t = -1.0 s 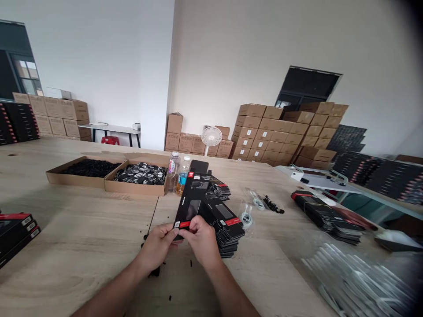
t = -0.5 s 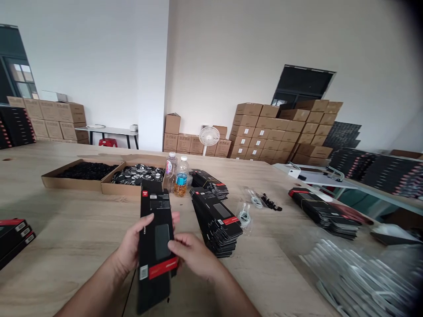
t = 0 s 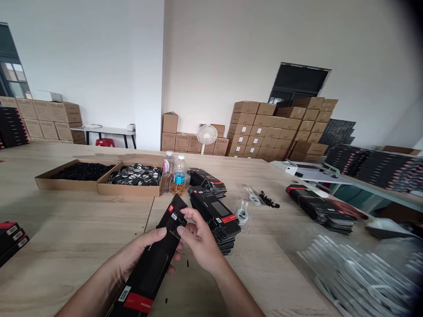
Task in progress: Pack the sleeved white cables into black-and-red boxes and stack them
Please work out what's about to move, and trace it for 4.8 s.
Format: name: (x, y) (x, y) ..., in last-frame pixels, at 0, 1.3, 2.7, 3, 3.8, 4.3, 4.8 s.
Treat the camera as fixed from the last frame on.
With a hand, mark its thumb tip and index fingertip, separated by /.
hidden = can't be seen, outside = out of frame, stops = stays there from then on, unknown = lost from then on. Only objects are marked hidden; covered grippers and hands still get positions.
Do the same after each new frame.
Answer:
black-and-red box: (152, 262) (177, 251) (167, 265) (166, 268) (168, 269) (178, 265) (194, 284)
left hand: (167, 227)/(178, 238) (175, 229)/(181, 239) (171, 224)/(174, 222) (173, 231)/(177, 230) (172, 230)/(175, 222) (169, 221)/(169, 220) (176, 279)/(199, 260)
right hand: (178, 228)/(179, 213) (187, 218)/(183, 216) (190, 214)/(185, 216) (185, 222)/(186, 224) (184, 226)/(179, 233) (189, 217)/(179, 211) (246, 220)/(244, 215)

